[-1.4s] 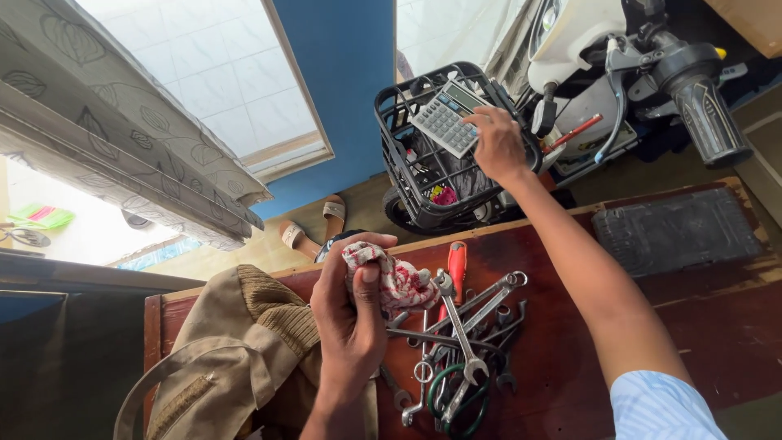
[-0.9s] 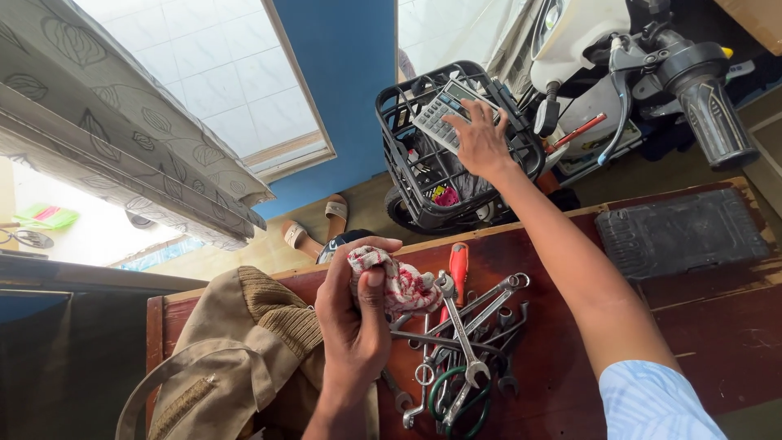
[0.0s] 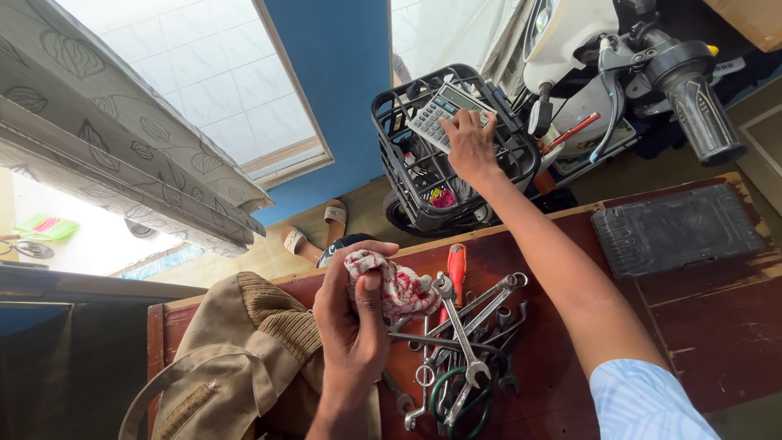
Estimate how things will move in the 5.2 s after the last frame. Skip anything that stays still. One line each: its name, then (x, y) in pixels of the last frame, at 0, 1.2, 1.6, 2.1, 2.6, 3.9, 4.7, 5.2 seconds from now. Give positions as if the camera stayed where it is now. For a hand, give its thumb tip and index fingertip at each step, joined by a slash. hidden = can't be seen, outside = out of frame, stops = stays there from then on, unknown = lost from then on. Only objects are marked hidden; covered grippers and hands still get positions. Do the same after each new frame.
red and white checkered cloth: (396, 285) (398, 284) (398, 287) (403, 290) (409, 276) (385, 281) (367, 303) (369, 305)
thin flat black metal tool: hidden hidden hidden hidden (430, 220) (426, 292) (443, 319) (448, 319)
left hand: (367, 271)/(390, 254) (371, 269)/(396, 253) (373, 272)/(398, 256) (377, 274)/(403, 258) (389, 272)/(405, 251) (369, 279)/(359, 260) (376, 292)/(372, 292) (376, 293)/(378, 298)
right hand: (460, 143)/(440, 117) (465, 148)/(442, 120) (451, 175)/(447, 137) (458, 171)/(446, 144) (445, 224)/(449, 237) (475, 321)/(477, 315) (480, 340)/(477, 339) (485, 337)/(477, 335)

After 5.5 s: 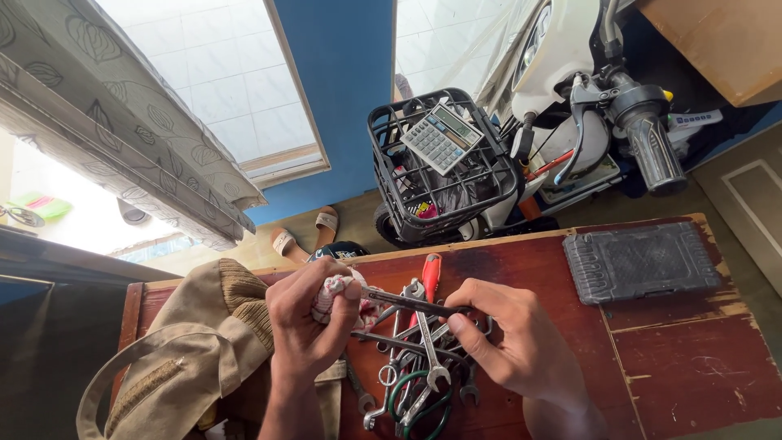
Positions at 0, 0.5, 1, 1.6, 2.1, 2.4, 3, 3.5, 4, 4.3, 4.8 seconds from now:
red and white checkered cloth: (340, 295) (355, 300) (368, 308) (389, 271) (389, 279) (380, 281) (348, 312) (334, 312) (355, 305) (372, 318) (369, 318)
thin flat black metal tool: (417, 304) (419, 297) (422, 288) (394, 311) (385, 307) (382, 308) (399, 327) (385, 325) (406, 328) (418, 329) (414, 331)
left hand: (352, 278)/(353, 293) (354, 286)/(352, 301) (360, 282)/(352, 313) (387, 283)/(385, 268) (350, 295)/(377, 276) (330, 293)/(353, 274) (270, 324)/(303, 313) (245, 330)/(284, 323) (327, 329)/(344, 325) (329, 362)/(346, 362) (323, 361)/(353, 361)
right hand: (453, 319)/(447, 319) (457, 305)/(449, 301) (460, 296)/(448, 288) (409, 337)/(412, 336) (397, 325)/(384, 313) (398, 323)/(398, 320) (402, 332)/(413, 334) (403, 327)/(399, 333) (439, 322)/(438, 349) (440, 309)/(448, 340) (436, 312)/(437, 342)

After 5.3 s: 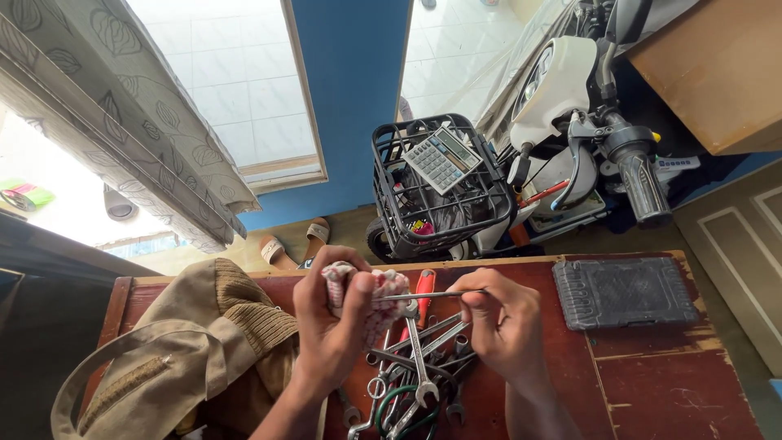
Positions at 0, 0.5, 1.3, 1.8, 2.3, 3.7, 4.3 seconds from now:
red and white checkered cloth: (373, 296) (377, 282) (367, 286) (393, 282) (391, 288) (383, 293) (383, 290)
thin flat black metal tool: (424, 295) (437, 282) (406, 310) (431, 286) (421, 290) (413, 303) (412, 299)
left hand: (368, 277)/(367, 278) (398, 282)/(378, 264) (388, 301)/(368, 286) (404, 281)/(429, 262) (391, 284)/(378, 271) (383, 296)/(372, 300) (372, 281)/(367, 285)
right hand: (468, 288)/(451, 294) (494, 278)/(474, 282) (434, 336)/(416, 311) (449, 303)/(429, 294) (441, 307)/(419, 290) (434, 313)/(417, 307) (433, 311)/(414, 306)

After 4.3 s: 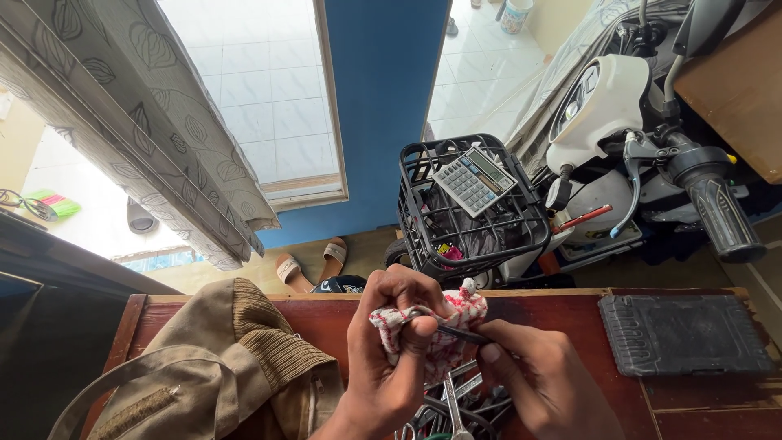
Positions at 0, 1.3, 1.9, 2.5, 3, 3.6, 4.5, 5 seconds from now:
red and white checkered cloth: (437, 325) (393, 277) (449, 319) (447, 331) (431, 313) (427, 306) (442, 318) (446, 339)
thin flat black metal tool: (464, 335) (449, 332) (486, 338) (471, 328) (471, 335) (469, 335) (464, 337) (440, 353)
left hand: (427, 314)/(416, 318) (415, 283)/(381, 270) (468, 323)/(459, 289) (417, 314)/(444, 287) (421, 308)/(422, 304) (421, 310)/(415, 306) (419, 322)/(424, 296) (401, 332)/(447, 323)
right hand: (485, 350)/(459, 341) (471, 362)/(450, 350) (482, 350)/(459, 347) (488, 346)/(464, 344) (490, 355)/(464, 357) (498, 355)/(468, 341) (480, 358)/(456, 352) (452, 365)/(453, 387)

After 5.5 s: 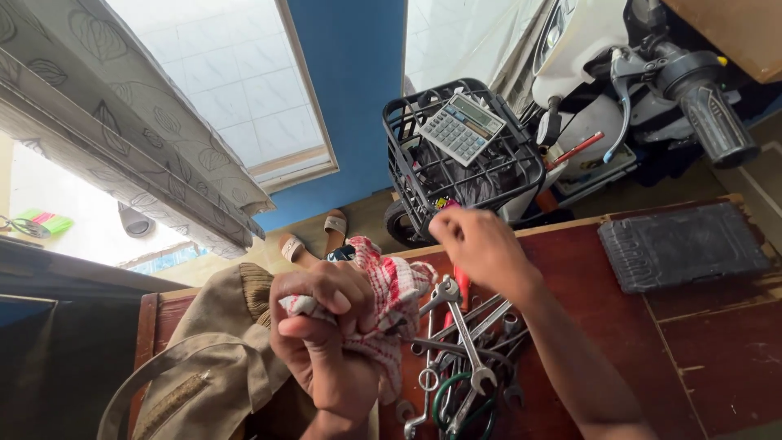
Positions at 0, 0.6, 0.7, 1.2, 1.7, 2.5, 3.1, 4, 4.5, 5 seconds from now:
red and white checkered cloth: (381, 299) (370, 278) (370, 272) (381, 260) (378, 266) (407, 261) (417, 257) (420, 263) (427, 270) (434, 277)
left hand: (290, 321)/(343, 310) (271, 289)/(327, 289) (273, 283)/(326, 286) (289, 268)/(336, 276) (285, 275)/(336, 281) (375, 234)/(386, 231) (385, 239)/(396, 238) (393, 240)/(404, 235) (387, 246)/(401, 237) (395, 269)/(419, 257)
right hand: (436, 227)/(437, 232) (432, 158)/(459, 129) (432, 153)/(459, 127) (419, 148)/(445, 118) (413, 170)/(432, 139) (420, 151)/(443, 127) (427, 182)/(452, 151) (438, 194)/(450, 171) (461, 308)/(454, 295) (449, 317)/(461, 320)

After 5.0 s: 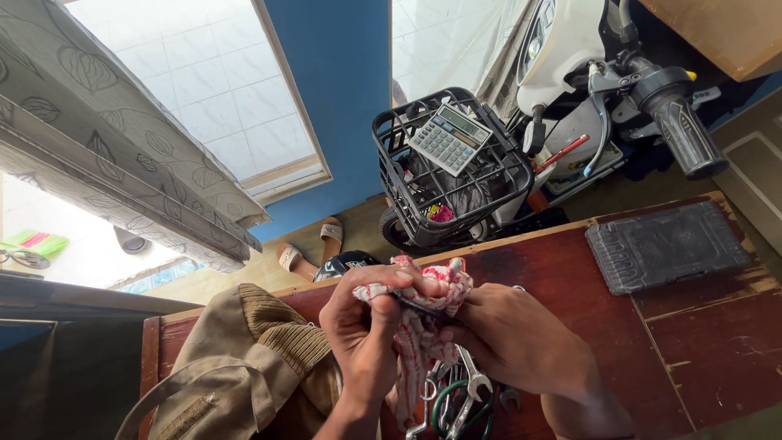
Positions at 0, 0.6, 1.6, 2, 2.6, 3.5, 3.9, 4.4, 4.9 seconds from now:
red and white checkered cloth: (422, 303) (404, 310) (401, 300) (406, 296) (405, 299) (406, 295) (409, 300) (409, 298) (411, 294)
thin flat black metal tool: (428, 310) (375, 281) (374, 283) (382, 280) (382, 281) (381, 279) (385, 283) (385, 280) (388, 276)
left hand: (385, 299)/(407, 283) (376, 289)/(401, 293) (374, 285)/(401, 295) (379, 280)/(408, 293) (379, 283)/(408, 293) (378, 281)/(407, 291) (382, 285)/(412, 295) stops
right hand: (441, 330)/(453, 331) (420, 276)/(434, 283) (428, 152)/(447, 129) (430, 150)/(447, 131) (438, 177)/(449, 153) (430, 149)/(445, 130) (454, 172)/(468, 152) (441, 174)/(457, 151) (432, 188)/(448, 162)

